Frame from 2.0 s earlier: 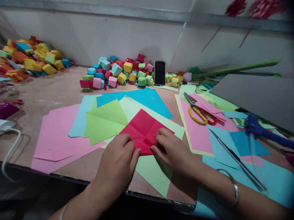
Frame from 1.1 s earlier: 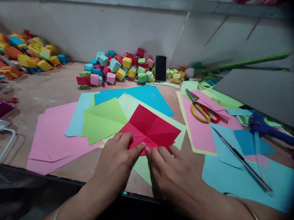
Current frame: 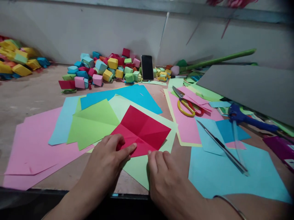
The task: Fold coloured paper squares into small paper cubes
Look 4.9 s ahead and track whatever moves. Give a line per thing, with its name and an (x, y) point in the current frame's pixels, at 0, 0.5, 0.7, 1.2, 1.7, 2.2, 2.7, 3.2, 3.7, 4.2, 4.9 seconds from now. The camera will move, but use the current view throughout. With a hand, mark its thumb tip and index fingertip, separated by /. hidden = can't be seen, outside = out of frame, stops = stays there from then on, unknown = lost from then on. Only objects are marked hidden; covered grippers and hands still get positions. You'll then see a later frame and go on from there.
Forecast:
red paper square: (139, 133) (134, 133) (129, 130) (128, 134) (123, 135) (122, 136) (121, 136) (120, 135) (119, 137) (119, 133) (121, 133)
left hand: (130, 152)/(136, 146) (129, 163)/(130, 161) (134, 162)/(141, 155) (124, 167)/(128, 156) (129, 164)/(129, 153) (130, 161)/(125, 157) (132, 165)/(125, 156) (130, 154)/(124, 157) (121, 162)/(121, 162) (120, 151)/(119, 158) (120, 148)/(119, 158)
right hand: (149, 174)/(146, 158) (164, 147)/(158, 149) (153, 154)/(147, 152) (147, 150)/(142, 143) (145, 157)/(139, 150) (145, 158)/(138, 154) (143, 160)/(139, 157) (141, 158)/(133, 152) (136, 148)/(142, 152) (132, 141)/(140, 145) (137, 143)/(145, 143)

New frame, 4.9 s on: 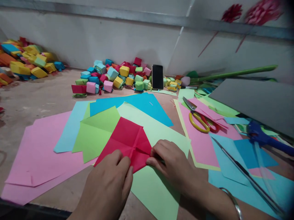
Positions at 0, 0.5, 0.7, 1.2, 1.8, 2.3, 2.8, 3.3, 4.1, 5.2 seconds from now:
red paper square: (129, 145) (129, 144) (128, 144) (127, 144) (127, 146) (128, 139) (131, 142) (127, 147) (139, 151) (136, 148)
left hand: (127, 164)/(126, 175) (126, 163)/(125, 173) (127, 163)/(127, 167) (133, 177)/(141, 169) (106, 192)/(127, 180) (142, 177)/(147, 158) (131, 168)/(131, 167) (139, 181)/(142, 178) (129, 176)/(132, 176) (133, 176)/(136, 175)
right hand: (146, 158)/(154, 160) (147, 155)/(155, 159) (147, 155)/(154, 159) (145, 157)/(154, 160) (154, 156)/(155, 160) (156, 153)/(153, 158) (158, 136)/(149, 134) (150, 162)/(150, 164) (156, 169)/(155, 173) (143, 150)/(149, 155)

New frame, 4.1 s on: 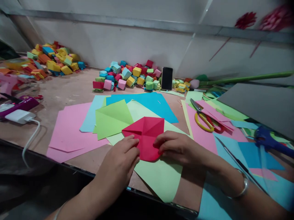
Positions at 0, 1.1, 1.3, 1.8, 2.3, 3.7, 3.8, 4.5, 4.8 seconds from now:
red paper square: (147, 137) (145, 136) (145, 136) (145, 135) (147, 136) (147, 134) (147, 134) (139, 132) (141, 133)
left hand: (138, 155)/(140, 156) (141, 156)/(143, 156) (143, 156)/(148, 154) (142, 159)/(149, 154) (145, 160)/(148, 156) (145, 157)/(151, 152) (139, 155)/(148, 152) (141, 158)/(145, 151) (138, 156)/(144, 151)
right hand: (161, 152)/(159, 155) (150, 139)/(155, 143) (150, 139)/(154, 143) (148, 140)/(156, 141) (160, 145)/(168, 140) (162, 139)/(167, 140) (167, 133)/(164, 134) (161, 147)/(157, 149) (162, 142)/(157, 146)

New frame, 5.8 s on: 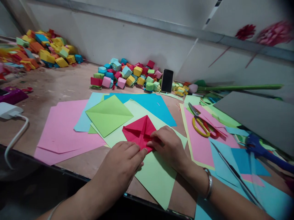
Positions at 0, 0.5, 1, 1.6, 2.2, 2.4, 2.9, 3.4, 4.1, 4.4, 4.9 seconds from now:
red paper square: (141, 133) (141, 134) (143, 133) (143, 132) (143, 133) (144, 133) (145, 133) (144, 134) (145, 136) (145, 141) (145, 142)
left hand: (141, 159)/(148, 153) (142, 160)/(148, 149) (143, 158)/(148, 149) (145, 159)/(150, 149) (149, 163)/(151, 149) (146, 163)/(149, 150) (144, 163)/(149, 150) (136, 166)/(145, 157) (133, 152)/(136, 157) (132, 144)/(134, 149) (141, 146)/(143, 147)
right hand: (147, 140)/(152, 140) (148, 138)/(151, 142) (165, 130)/(160, 132) (164, 151)/(161, 151) (169, 155)/(161, 151) (173, 156)/(165, 156) (162, 155)/(160, 155) (161, 153)/(162, 156) (155, 147)/(156, 151) (154, 146)/(154, 148) (155, 143)/(154, 146)

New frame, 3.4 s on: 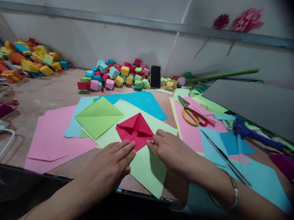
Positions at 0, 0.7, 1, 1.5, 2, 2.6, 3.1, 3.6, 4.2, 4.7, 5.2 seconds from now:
red paper square: (135, 131) (136, 133) (135, 137) (136, 139) (133, 138) (134, 141) (134, 145) (149, 113) (146, 116) (146, 121) (146, 126)
left hand: (128, 163)/(137, 152) (125, 150)/(128, 154) (122, 142)/(126, 147) (132, 143)/(135, 144) (124, 131)/(127, 131) (129, 140)/(129, 138) (127, 145)/(125, 140) (145, 113)/(139, 114) (143, 120)/(141, 116) (145, 126)/(146, 123) (137, 127)/(143, 120)
right hand: (152, 147)/(154, 150) (146, 141)/(147, 145) (145, 141)/(145, 143) (144, 138)/(144, 141) (144, 136)/(147, 140) (145, 138)/(148, 140) (143, 139)/(146, 131) (156, 120)/(157, 125) (153, 119)/(153, 126) (154, 121)/(153, 123) (156, 124)/(151, 122)

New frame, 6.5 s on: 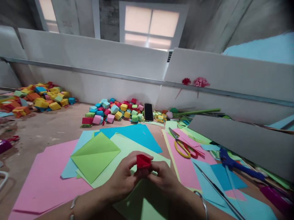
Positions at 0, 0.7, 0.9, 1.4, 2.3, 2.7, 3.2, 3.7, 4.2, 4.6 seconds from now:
red paper square: (144, 162) (138, 154) (139, 159) (139, 154) (141, 153) (140, 154) (136, 159) (134, 166) (132, 166) (129, 154)
left hand: (147, 167)/(151, 159) (138, 158)/(142, 155) (141, 162)/(144, 164) (142, 160)/(147, 160) (140, 158)/(145, 160) (137, 156)/(135, 161) (135, 156)/(136, 157) (136, 155)/(134, 158) (137, 151)/(133, 148) (132, 151)/(133, 140)
right hand: (144, 172)/(142, 175) (142, 159)/(137, 157) (142, 161)/(139, 163) (143, 153)/(145, 156) (143, 153)/(146, 154) (140, 160)/(144, 144) (138, 158)/(142, 156) (139, 156)/(139, 159) (140, 151)/(141, 158) (140, 151)/(138, 150)

